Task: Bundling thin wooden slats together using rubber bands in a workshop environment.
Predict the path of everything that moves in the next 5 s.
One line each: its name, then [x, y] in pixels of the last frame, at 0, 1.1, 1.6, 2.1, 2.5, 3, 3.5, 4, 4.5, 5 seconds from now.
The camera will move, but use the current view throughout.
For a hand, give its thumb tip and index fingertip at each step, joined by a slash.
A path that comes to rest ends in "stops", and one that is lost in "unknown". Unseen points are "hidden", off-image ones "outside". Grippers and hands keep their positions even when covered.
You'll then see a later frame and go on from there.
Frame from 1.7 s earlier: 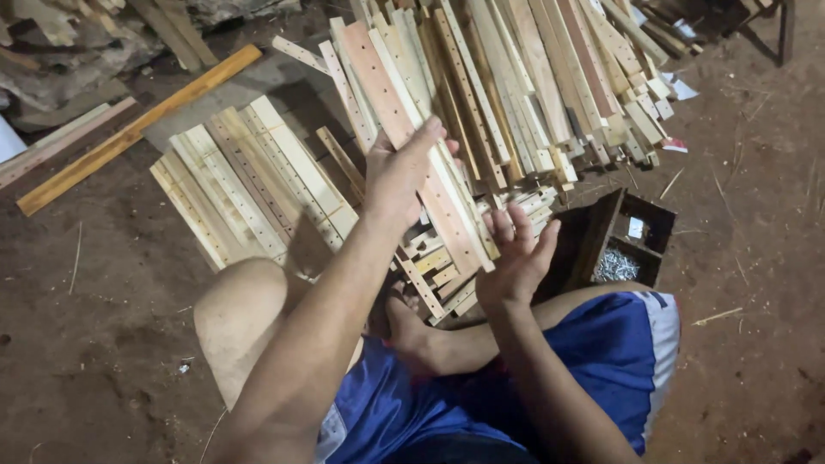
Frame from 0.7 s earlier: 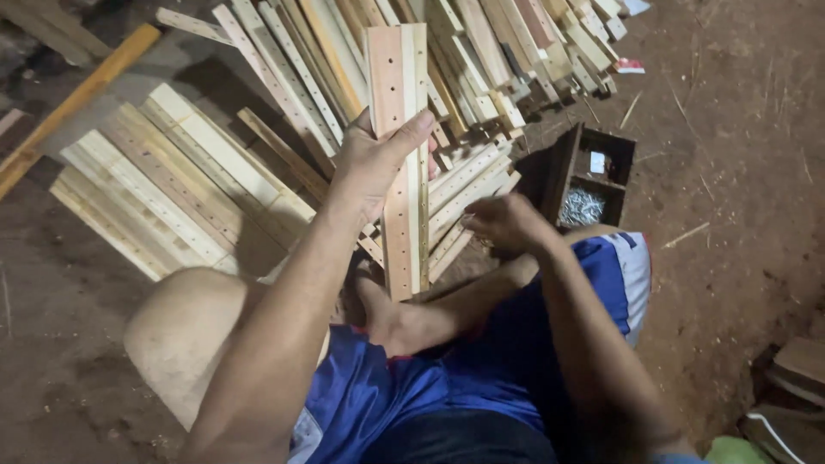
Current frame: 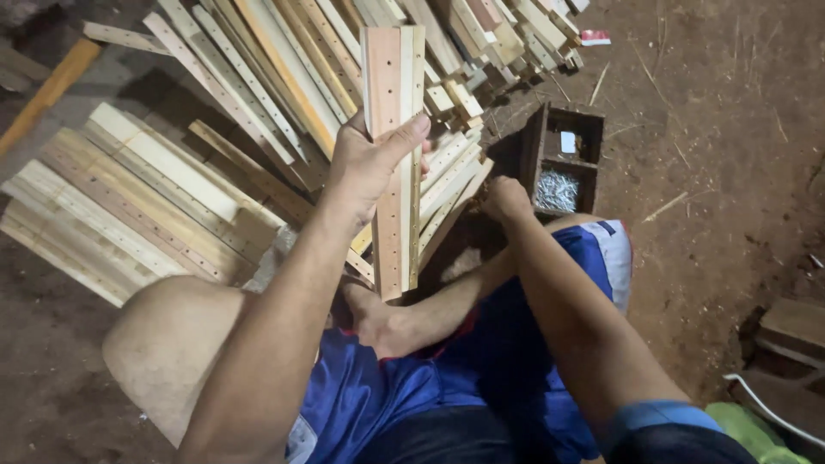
bundle of pink and pale wooden slats: [394, 161] [370, 173] [405, 222] [397, 228] [387, 214] [368, 205] [362, 207] [338, 184] [323, 188] [402, 236]
yellow rubber band: hidden [488, 182] [453, 177] [446, 145] [414, 153] [434, 142] [409, 182] [320, 119] hidden hidden
left hand: [420, 126]/[402, 126] [394, 131]/[384, 139] [448, 189]/[438, 206] [435, 239]/[423, 223] [442, 213]/[412, 234] [394, 169]/[401, 188] [419, 197]/[408, 179] [360, 127]/[356, 139] [297, 103]/[200, 90] [430, 244]/[418, 231]
right hand: [483, 201]/[497, 198] [485, 186]/[490, 186] [462, 173]/[457, 175] [500, 119]/[463, 105] [440, 136]/[415, 118] [472, 157]/[474, 172] [429, 112]/[436, 149] [397, 193]/[395, 152] [376, 292]/[381, 271] [438, 168]/[442, 182]

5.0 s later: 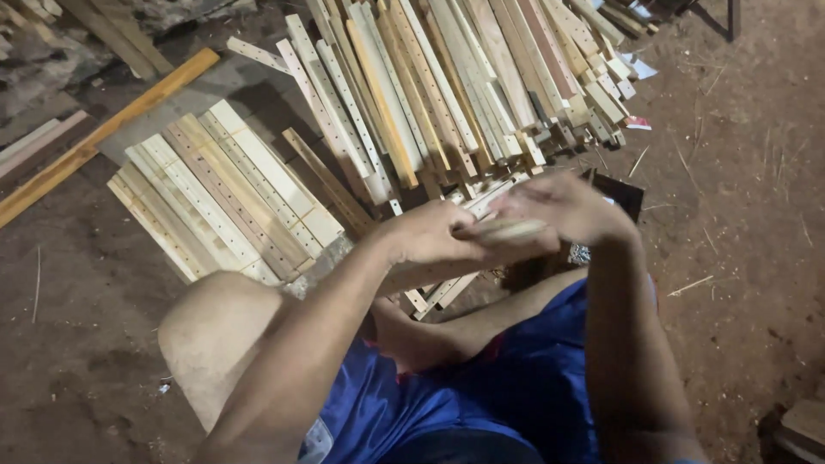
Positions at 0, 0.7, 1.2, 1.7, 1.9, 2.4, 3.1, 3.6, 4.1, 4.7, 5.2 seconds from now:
bundle of pink and pale wooden slats: [458, 251] [456, 204] [445, 200] [439, 200] [444, 206] [455, 213] [452, 214] [459, 225] [454, 250] [440, 222] [417, 218]
yellow rubber band: hidden hidden hidden [521, 221] [533, 211] [495, 205] [490, 199] [493, 219] [500, 187] [501, 176] [506, 187]
left hand: [485, 261]/[471, 249] [487, 156]/[472, 172] [467, 155]/[454, 172] [470, 151]/[456, 167] [474, 160]/[455, 169] [494, 194]/[475, 172] [484, 202]/[471, 185] [496, 231]/[498, 206] [482, 277]/[484, 239] [477, 194]/[468, 191] [480, 219]/[457, 215]
right hand: [502, 194]/[500, 208] [509, 249]/[518, 248] [509, 242]/[520, 242] [516, 227]/[516, 229] [540, 213]/[538, 222] [499, 204]/[501, 221] [493, 194]/[491, 205] [515, 179]/[501, 203] [543, 162]/[517, 161] [538, 189]/[541, 222] [564, 118]/[539, 159]

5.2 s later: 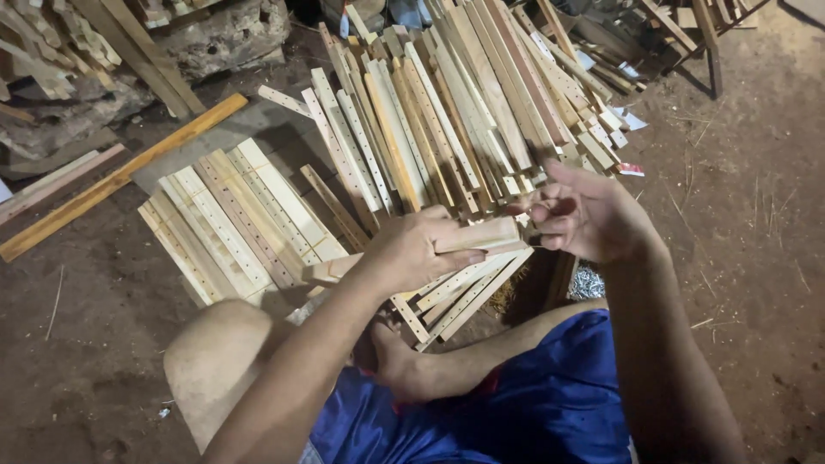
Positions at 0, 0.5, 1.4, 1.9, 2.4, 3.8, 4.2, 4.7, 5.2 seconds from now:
bundle of pink and pale wooden slats: [419, 251] [385, 272] [412, 262] [380, 224] [306, 189] [332, 207] stops
pinkish drilled wooden slat: hidden hidden hidden hidden hidden [514, 88] [539, 77] [519, 105] [481, 129]
yellow rubber band: [503, 226] [472, 217] [412, 200] [369, 165] [296, 158] hidden hidden hidden hidden
left hand: [478, 255]/[457, 251] [455, 252]/[439, 241] [378, 144]/[397, 137] [367, 162]/[379, 173] [317, 217]/[304, 206] [456, 183]/[443, 173] [506, 159]/[501, 157] [477, 140]/[470, 139] [485, 149]/[476, 145]
right hand: [555, 165]/[532, 201] [453, 220]/[472, 195] [393, 331]/[410, 320] [382, 318]/[425, 257] [330, 255]/[348, 227] [447, 222]/[449, 223] [561, 147]/[560, 133] [530, 163]/[532, 169] [531, 155]/[533, 168]

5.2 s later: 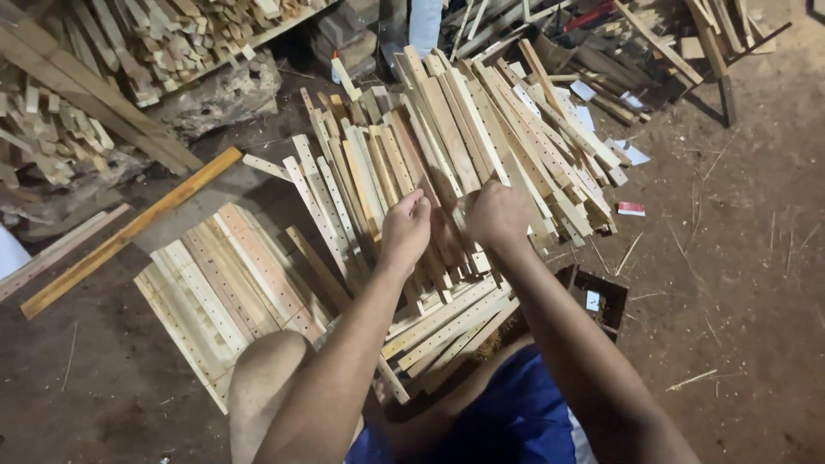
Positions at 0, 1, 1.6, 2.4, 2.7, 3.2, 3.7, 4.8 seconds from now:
bundle of pale drilled wooden slats: [404, 178] [421, 181] [404, 205] [407, 211] [407, 213] [394, 219] [365, 239] [287, 257]
pale drilled wooden slat: hidden hidden [474, 149] [473, 143] [472, 153] [408, 175] [369, 232] hidden
left hand: [423, 201]/[420, 193] [433, 183]/[434, 186] [406, 183]/[411, 195] [401, 188]/[405, 199] [396, 185]/[408, 196] [386, 192]/[396, 201] [366, 229]/[362, 226] [241, 224]/[283, 230]
right hand: [480, 198]/[485, 210] [445, 236]/[440, 251] [498, 194]/[512, 197] [483, 189]/[498, 183] [508, 183]/[512, 192] [432, 246]/[431, 238] [371, 298]/[370, 289] [382, 223]/[383, 222]

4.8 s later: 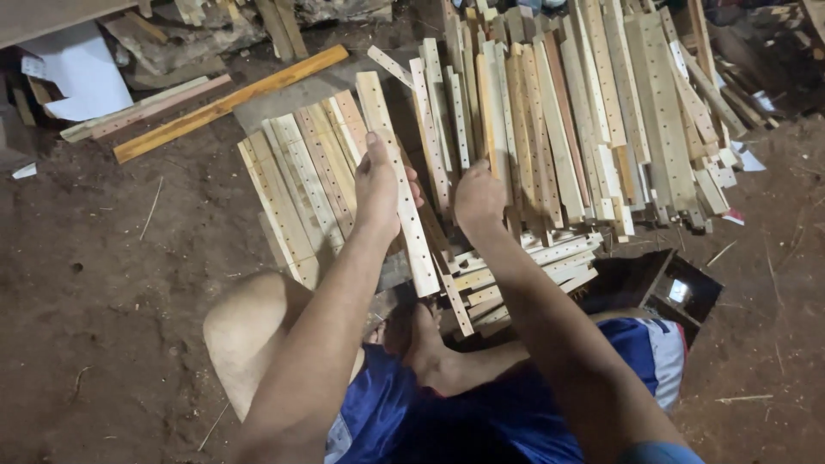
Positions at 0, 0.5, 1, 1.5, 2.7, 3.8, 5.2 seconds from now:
bundle of pale drilled wooden slats: [397, 184] [411, 187] [417, 182] [417, 179] [418, 180] [477, 191] [565, 229]
whitish wooden slat: [472, 129] [470, 151] [442, 172] [436, 168] [432, 172] hidden hidden
left hand: [367, 137]/[397, 156] [415, 142]/[415, 164] [431, 138]/[434, 151] [423, 142]/[420, 155] [431, 153]/[415, 161] [500, 159]/[479, 164] [605, 194]/[582, 197]
right hand: [478, 178]/[478, 177] [489, 171]/[477, 176] [456, 192]/[444, 221] [456, 181]/[446, 216] [456, 246]/[449, 220] [462, 298]/[499, 249] [587, 289]/[592, 290]

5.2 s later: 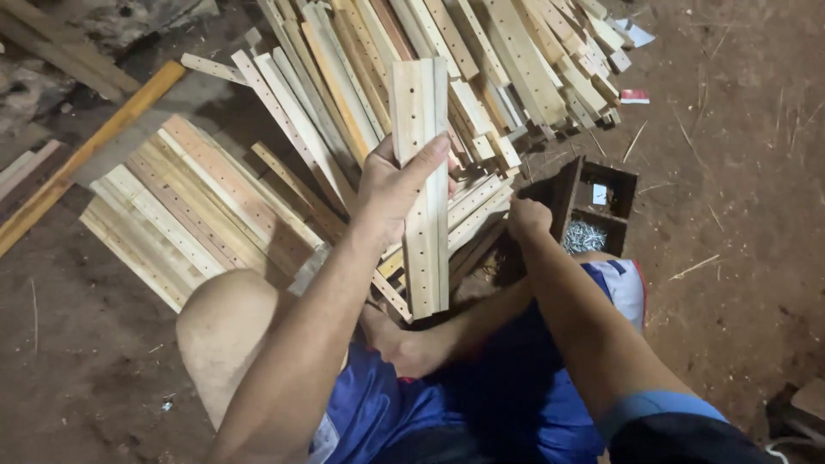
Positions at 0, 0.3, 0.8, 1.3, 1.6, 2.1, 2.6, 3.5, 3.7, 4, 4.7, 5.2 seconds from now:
bundle of pale drilled wooden slats: [424, 187] [415, 185] [442, 227] [427, 242] [423, 218] [397, 220] [377, 244] [393, 214] [359, 245] [425, 214] [434, 199] [417, 206]
yellow rubber band: hidden hidden [487, 183] [479, 154] [451, 157] [471, 175] hidden hidden [295, 246] [326, 259] [415, 296] [396, 303]
left hand: [444, 139]/[431, 148] [434, 135]/[421, 147] [482, 190]/[471, 183] [464, 250]/[459, 228] [463, 204]/[445, 187] [451, 206]/[450, 187] [460, 218]/[445, 216] [377, 122]/[279, 51] [444, 268]/[422, 236] [445, 220]/[434, 199] [460, 151]/[462, 163] [441, 153]/[444, 166]
right hand: [514, 219]/[519, 218] [518, 221]/[522, 219] [492, 171]/[491, 174] [527, 119]/[496, 133] [484, 178]/[484, 208] [578, 72]/[527, 132] [415, 218]/[452, 198] [453, 270]/[451, 237] [448, 268]/[438, 223] [473, 138]/[479, 118] [503, 232]/[517, 226] [514, 221]/[522, 223]

